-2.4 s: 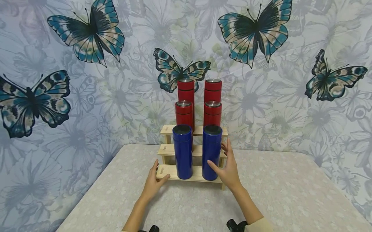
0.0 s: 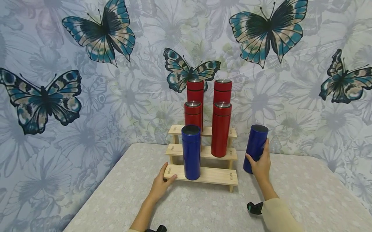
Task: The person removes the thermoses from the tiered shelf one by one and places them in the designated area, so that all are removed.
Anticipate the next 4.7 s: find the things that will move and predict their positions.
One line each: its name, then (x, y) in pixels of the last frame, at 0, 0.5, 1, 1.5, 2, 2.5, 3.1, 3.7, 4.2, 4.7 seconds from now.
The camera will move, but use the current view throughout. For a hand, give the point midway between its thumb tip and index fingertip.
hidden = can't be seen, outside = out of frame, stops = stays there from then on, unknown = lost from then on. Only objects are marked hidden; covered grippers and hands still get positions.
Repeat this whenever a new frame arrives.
blue thermos: (255, 149) (255, 144) (252, 143) (250, 153) (249, 152) (239, 149) stops
blue thermos: (191, 153) (191, 153) (191, 153) (191, 153) (191, 153) (191, 153) (191, 153) (189, 151) (195, 150) (245, 138)
right hand: (252, 147) (251, 144) (248, 143) (246, 152) (246, 151) (234, 139) (184, 143) (179, 148) (186, 148) (232, 138)

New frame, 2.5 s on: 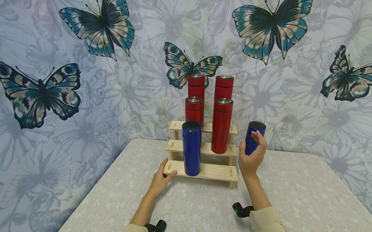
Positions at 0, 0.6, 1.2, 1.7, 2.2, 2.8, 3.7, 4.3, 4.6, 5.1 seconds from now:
blue thermos: (192, 148) (192, 148) (191, 150) (199, 149) (252, 134) (287, 136) (282, 150) stops
right hand: (245, 137) (194, 143) (188, 149) (196, 149) (247, 136) (282, 136) (279, 148) (278, 147) (278, 148) (283, 149)

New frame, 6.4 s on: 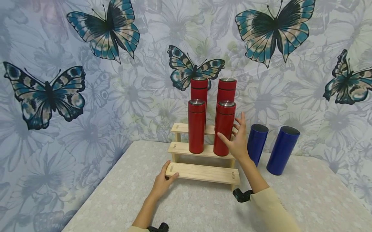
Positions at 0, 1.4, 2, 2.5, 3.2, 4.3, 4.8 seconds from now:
red thermos with silver top: (224, 128) (305, 128) (322, 142) (314, 152) stops
right hand: (226, 123) (302, 127) (320, 139) (312, 149) (311, 152) (312, 148) (276, 137)

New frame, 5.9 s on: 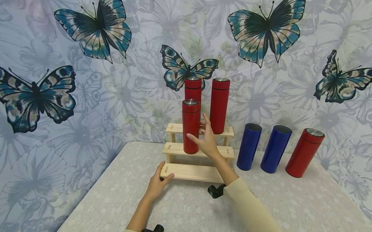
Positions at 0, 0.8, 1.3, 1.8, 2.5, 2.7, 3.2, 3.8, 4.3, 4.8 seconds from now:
red thermos with silver top: (191, 126) (192, 129) (218, 131) (271, 143) (324, 163) (324, 168) (323, 172) (325, 172) stops
right hand: (191, 124) (190, 127) (216, 131) (268, 143) (321, 162) (322, 167) (321, 171) (324, 171) (324, 171) (335, 169)

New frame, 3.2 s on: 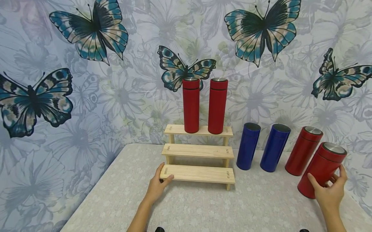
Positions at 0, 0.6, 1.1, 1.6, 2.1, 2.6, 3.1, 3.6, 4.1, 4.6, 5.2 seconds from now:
red thermos with silver top: (217, 106) (217, 106) (217, 106) (217, 106) (217, 106) (217, 106) (217, 106) (216, 106) (217, 108) (229, 119) (255, 143)
right hand: (319, 169) (322, 169) (322, 169) (333, 167) (292, 153) (250, 125) (223, 109) (214, 104) (215, 104) (227, 118) (253, 146)

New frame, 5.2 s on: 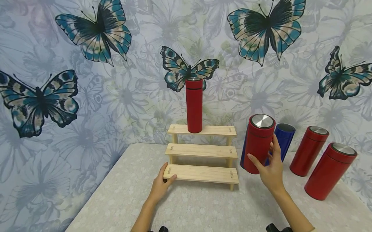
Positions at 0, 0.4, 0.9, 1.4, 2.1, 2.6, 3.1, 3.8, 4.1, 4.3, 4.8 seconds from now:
red thermos with silver top: (259, 144) (290, 157) (295, 168) stops
red thermos with silver top: (194, 105) (194, 105) (194, 105) (194, 105) (194, 105) (194, 105) (194, 105) (194, 105) (194, 105) (194, 106) (197, 113)
right hand: (257, 146) (287, 158) (292, 167) (292, 167) (295, 168) (301, 160) (247, 143) (200, 111) (193, 104) (191, 103) (195, 111)

